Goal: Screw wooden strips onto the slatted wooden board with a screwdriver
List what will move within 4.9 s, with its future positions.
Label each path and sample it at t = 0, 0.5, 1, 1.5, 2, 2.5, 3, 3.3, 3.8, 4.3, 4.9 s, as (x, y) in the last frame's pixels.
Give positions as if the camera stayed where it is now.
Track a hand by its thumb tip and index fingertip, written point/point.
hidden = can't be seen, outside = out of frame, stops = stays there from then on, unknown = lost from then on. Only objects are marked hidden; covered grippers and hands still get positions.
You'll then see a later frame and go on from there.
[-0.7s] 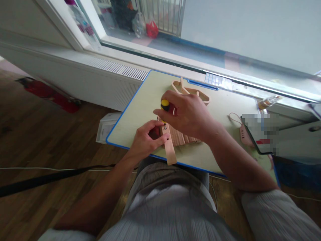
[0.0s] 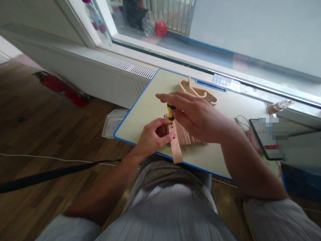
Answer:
right hand: (178, 112)/(156, 99) (169, 111)/(167, 105) (180, 111)/(158, 101) (169, 111)/(164, 101) (179, 112)/(155, 103) (167, 115)/(167, 110) (175, 112)/(157, 109) (170, 112)/(168, 109) (170, 107)/(167, 106) (181, 108)/(169, 105) (171, 108)/(169, 103)

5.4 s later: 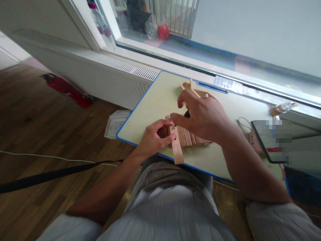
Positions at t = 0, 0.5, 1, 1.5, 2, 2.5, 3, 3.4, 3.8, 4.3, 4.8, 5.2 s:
yellow and black screwdriver: (186, 116) (177, 112) (175, 114) (173, 117) (176, 114) (183, 118) (180, 111) (176, 114) (174, 115) (173, 113) (173, 115) (174, 115)
right hand: (174, 115)/(178, 107) (172, 117)/(171, 111) (178, 113)/(165, 106) (181, 110)/(163, 111) (174, 111)/(172, 105) (171, 113)/(172, 116) (174, 116)/(175, 108) (181, 113)/(165, 105) (174, 115)/(168, 113) (172, 112)/(166, 107) (179, 112)/(167, 110) (174, 117)/(171, 105)

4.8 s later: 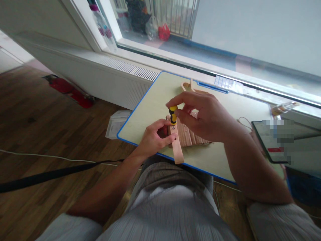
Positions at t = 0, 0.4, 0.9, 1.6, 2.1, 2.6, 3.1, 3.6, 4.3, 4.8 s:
right hand: (179, 112)/(167, 110) (174, 116)/(171, 105) (181, 112)/(167, 110) (176, 111)/(173, 109) (180, 113)/(170, 107) (176, 115)/(173, 106) (182, 116)/(173, 111) (178, 114)/(177, 111) (184, 114)/(172, 108) (174, 114)/(174, 105)

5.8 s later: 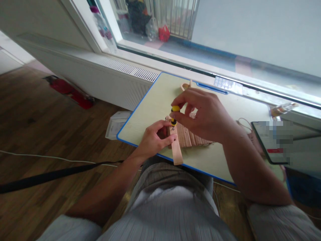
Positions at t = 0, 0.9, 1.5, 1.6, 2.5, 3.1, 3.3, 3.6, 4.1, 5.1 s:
right hand: (176, 114)/(173, 111) (183, 114)/(173, 109) (175, 114)/(170, 109) (176, 114)/(169, 105) (176, 114)/(172, 110) (172, 115)/(168, 111) (181, 114)/(167, 108) (183, 110)/(172, 109) (175, 114)/(171, 103) (172, 117)/(174, 112)

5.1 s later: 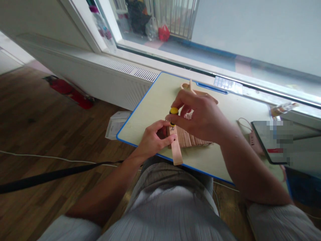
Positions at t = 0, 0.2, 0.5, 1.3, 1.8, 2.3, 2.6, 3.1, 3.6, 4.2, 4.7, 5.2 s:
right hand: (172, 118)/(173, 112) (172, 114)/(169, 104) (174, 113)/(166, 107) (172, 116)/(171, 106) (180, 113)/(168, 108) (173, 114)/(168, 111) (179, 114)/(168, 111) (173, 114)/(167, 112) (181, 115)/(167, 109) (177, 114)/(167, 110) (177, 115)/(165, 109) (174, 115)/(173, 112)

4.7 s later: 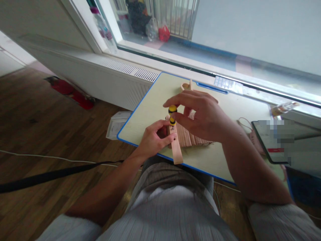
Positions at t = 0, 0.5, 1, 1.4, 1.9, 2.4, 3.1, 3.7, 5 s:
right hand: (177, 115)/(165, 109) (174, 115)/(173, 111) (179, 114)/(167, 109) (176, 114)/(174, 112) (176, 112)/(168, 108) (178, 114)/(171, 110) (178, 115)/(167, 108) (176, 116)/(173, 111) (173, 114)/(169, 107)

